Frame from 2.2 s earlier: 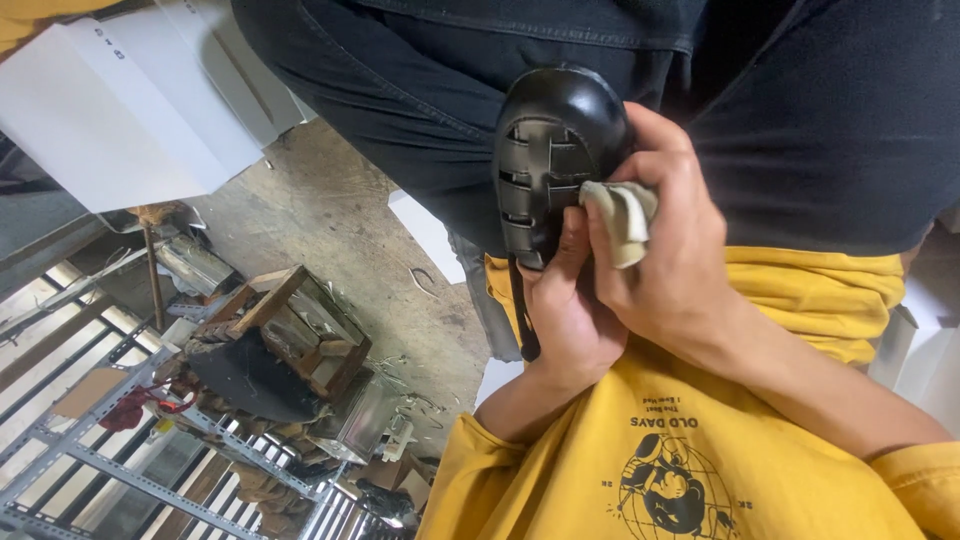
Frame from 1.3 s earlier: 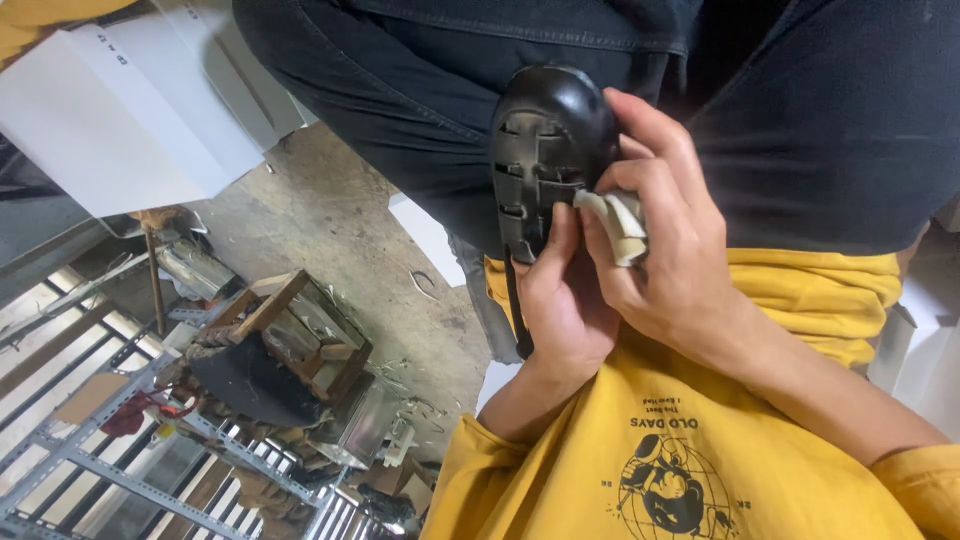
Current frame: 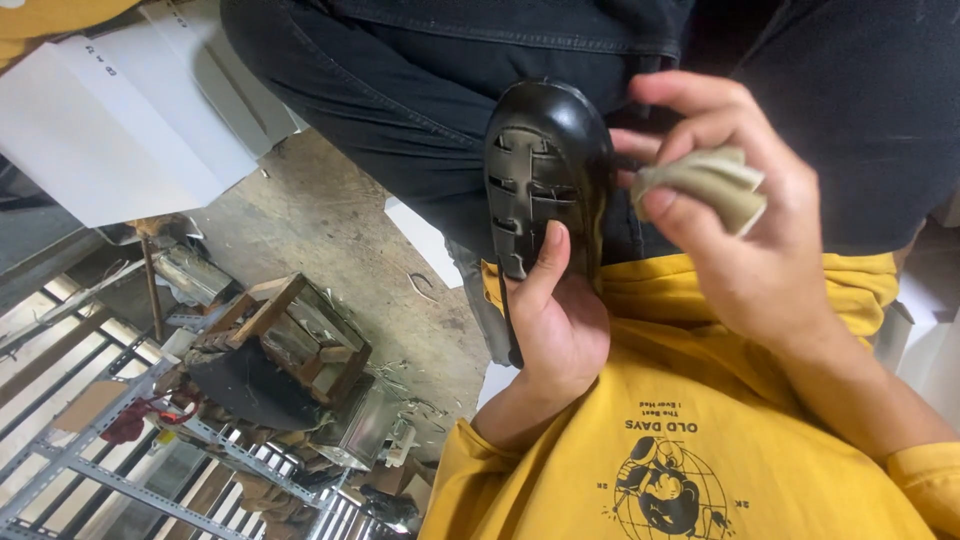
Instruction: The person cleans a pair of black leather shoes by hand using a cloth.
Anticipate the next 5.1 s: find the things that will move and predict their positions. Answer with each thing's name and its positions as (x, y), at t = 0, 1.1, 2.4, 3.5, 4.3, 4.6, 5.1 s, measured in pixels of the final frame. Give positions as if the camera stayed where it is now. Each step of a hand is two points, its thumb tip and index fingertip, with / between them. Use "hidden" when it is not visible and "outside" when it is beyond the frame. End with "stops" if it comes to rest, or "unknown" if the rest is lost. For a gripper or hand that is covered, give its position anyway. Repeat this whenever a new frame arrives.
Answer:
folded pale cloth: (705, 186) (621, 207) (672, 164) (659, 182) (631, 219) (632, 216) (623, 219)
left hand: (558, 228)/(523, 178) (560, 228)/(530, 189) (557, 206)/(523, 162) (566, 213)/(529, 172) (571, 205)/(548, 171) (566, 212)/(548, 176) (564, 204)/(540, 168)
right hand: (650, 188)/(662, 167) (585, 187)/(610, 180) (624, 164)/(639, 161) (629, 177)/(639, 162) (605, 207)/(614, 196) stops

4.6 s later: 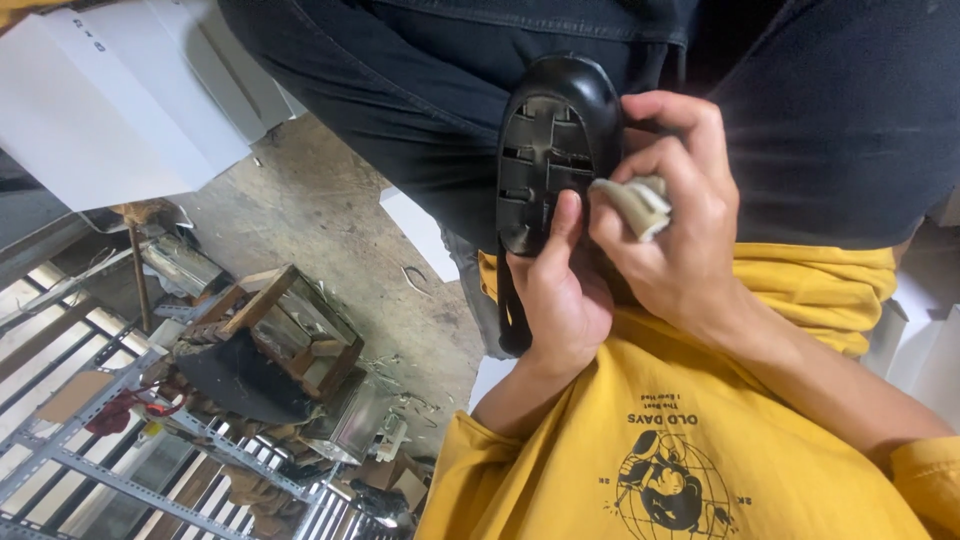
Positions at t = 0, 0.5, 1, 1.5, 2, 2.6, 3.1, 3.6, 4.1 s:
black leather shoe: (552, 160) (551, 156) (549, 152) (561, 150) (561, 164) (580, 177) (576, 185) (553, 201) (511, 253)
folded pale cloth: (636, 204) (627, 208) (675, 152) (645, 197) (748, 107) (654, 225) (680, 208) (768, 208) (643, 265)
left hand: (568, 201)/(549, 164) (566, 193)/(541, 157) (557, 191)/(526, 154) (573, 196)/(540, 156) (568, 215)/(534, 178) (495, 251)/(557, 169) (477, 294)/(551, 225) (645, 404)/(623, 207) (640, 386)/(601, 315)
right hand: (606, 188)/(619, 184) (603, 190)/(614, 182) (630, 146)/(648, 145) (611, 184)/(626, 175) (690, 89)/(720, 77) (626, 220)/(623, 204) (637, 174)/(674, 170) (714, 199)/(738, 158) (601, 274)/(603, 250)

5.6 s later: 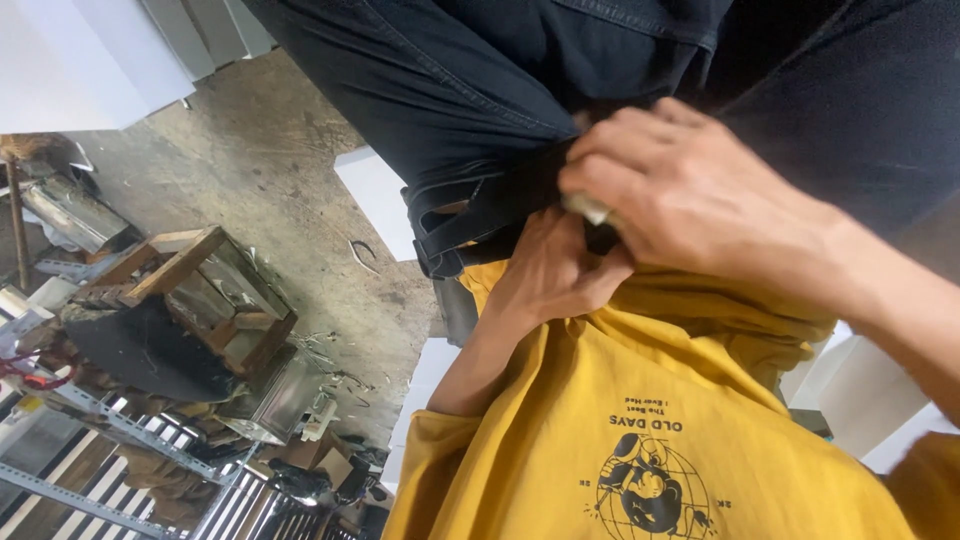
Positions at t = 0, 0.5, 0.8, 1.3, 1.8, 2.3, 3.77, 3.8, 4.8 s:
black leather shoe: (522, 192) (546, 198) (553, 207) (570, 205) (539, 202) (557, 195) (571, 199) (571, 196) (605, 138)
folded pale cloth: (588, 208) (625, 201) (658, 188) (699, 144) (590, 240) (616, 268) (653, 245) (655, 252) (637, 297)
left hand: (629, 253)/(596, 235) (633, 262)/(603, 237) (634, 260)/(610, 245) (585, 240)/(549, 271) (579, 246)/(593, 250) (545, 234)/(598, 206) (538, 279)/(606, 177) (534, 275)/(602, 186) (450, 203)/(547, 118)
right hand: (583, 202)/(573, 182) (630, 190)/(623, 182) (657, 181)/(643, 177) (666, 139)/(673, 117) (590, 221)/(582, 212) (628, 234)/(591, 241) (683, 199)/(635, 209) (664, 209)/(627, 216) (652, 337)/(593, 264)

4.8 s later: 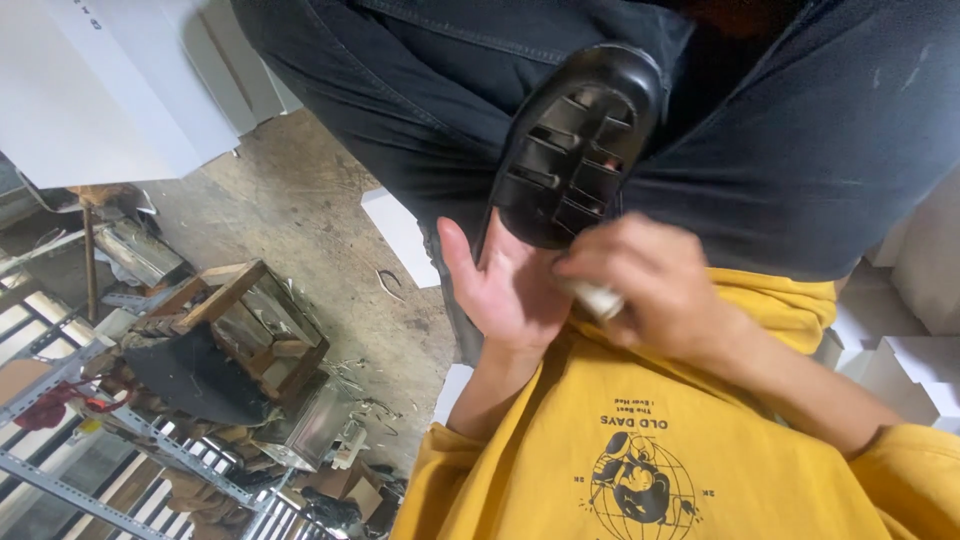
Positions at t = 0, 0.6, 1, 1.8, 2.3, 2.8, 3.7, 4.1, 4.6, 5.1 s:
black leather shoe: (567, 162) (518, 163) (453, 160) (483, 126) (485, 114) (482, 117) (485, 120) (520, 204) (528, 214) (512, 229)
folded pale cloth: (595, 295) (573, 229) (525, 78) (501, 33) (542, 51) (527, 48) (631, 14) (708, 127) (667, 145) (585, 191)
left hand: (440, 222)/(516, 149) (420, 220)/(487, 153) (434, 213)/(438, 153) (497, 144)/(499, 115) (484, 129)/(482, 89) (479, 133)/(486, 104) (437, 139)/(466, 82) (482, 261)/(490, 183) (496, 248)/(525, 178) (528, 252)/(542, 179)
right hand: (604, 327)/(561, 269) (573, 214)/(560, 194) (498, 85)/(503, 63) (532, 35)/outside (558, 50)/(540, 23) (546, 41)/(522, 16) (604, 10)/(622, 32) (652, 132)/(668, 104) (625, 140)/(643, 119) (552, 181)/(571, 163)

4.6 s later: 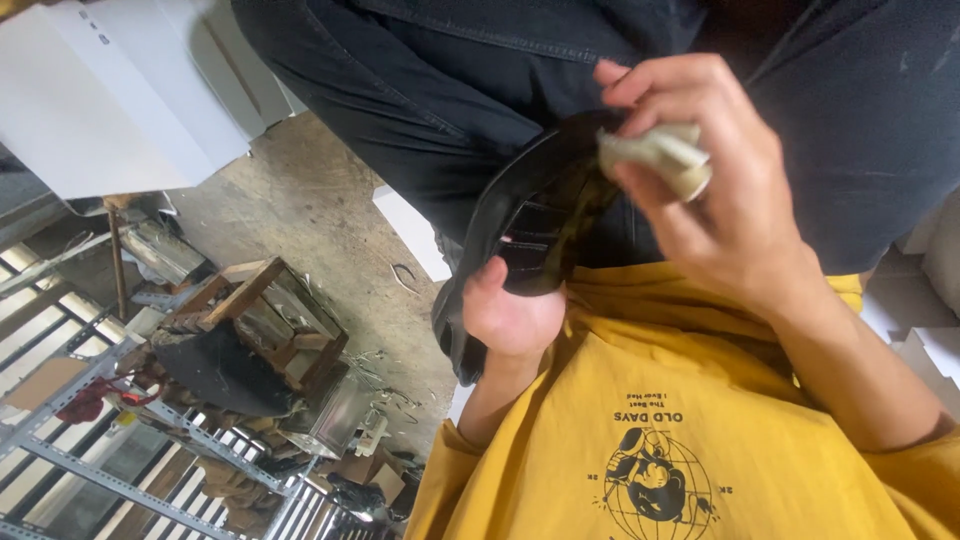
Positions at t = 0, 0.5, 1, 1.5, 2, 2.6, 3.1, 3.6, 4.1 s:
black leather shoe: (528, 222) (512, 237) (481, 250) (475, 242) (474, 241) (524, 227) (511, 266) (550, 227) (565, 239)
folded pale cloth: (660, 158) (580, 203) (587, 191) (572, 176) (565, 175) (658, 126) (655, 231) (574, 312) (817, 262)
left hand: (497, 257)/(524, 186) (529, 260)/(542, 186) (517, 225)/(554, 183) (512, 198)/(532, 184) (510, 183)/(549, 156) (485, 212)/(537, 184) (516, 288)/(600, 261) (461, 235)/(551, 193) (452, 241)/(547, 199)
right hand: (619, 152)/(634, 132) (548, 193)/(565, 176) (619, 190)/(563, 168) (590, 157)/(563, 149) (585, 165)/(559, 152) (614, 122)/(626, 110) (616, 227)/(633, 212) (569, 289)/(561, 286) (759, 254)/(790, 214)

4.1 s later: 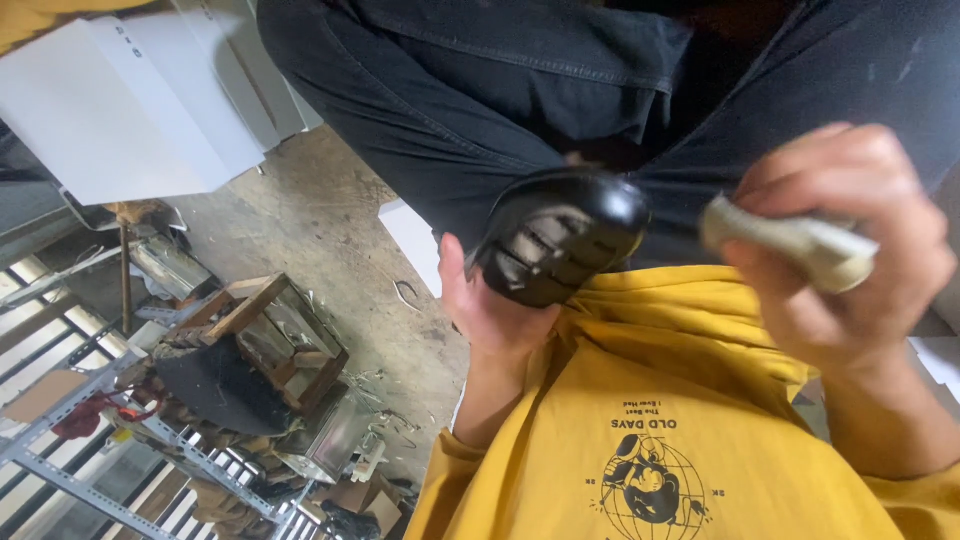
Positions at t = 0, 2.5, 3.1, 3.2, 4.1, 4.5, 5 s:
black leather shoe: (558, 237) (544, 239) (518, 279) (509, 289) (506, 272) (510, 276) (503, 268)
folded pale cloth: (790, 245) (677, 207) (706, 196) (619, 279) (580, 320) (568, 354) (564, 360)
left hand: (449, 238)/(540, 198) (484, 264)/(512, 231) (576, 327)/(569, 349) (589, 321)/(594, 319) (616, 306)/(623, 276) (613, 295)/(615, 260) (545, 253)/(541, 223)
right hand: (736, 238)/(764, 201) (633, 193)/(650, 175) (649, 181)/(674, 167) (596, 228)/(600, 230) (581, 257)/(565, 255) (534, 315)/(531, 306) (560, 316)/(537, 312)

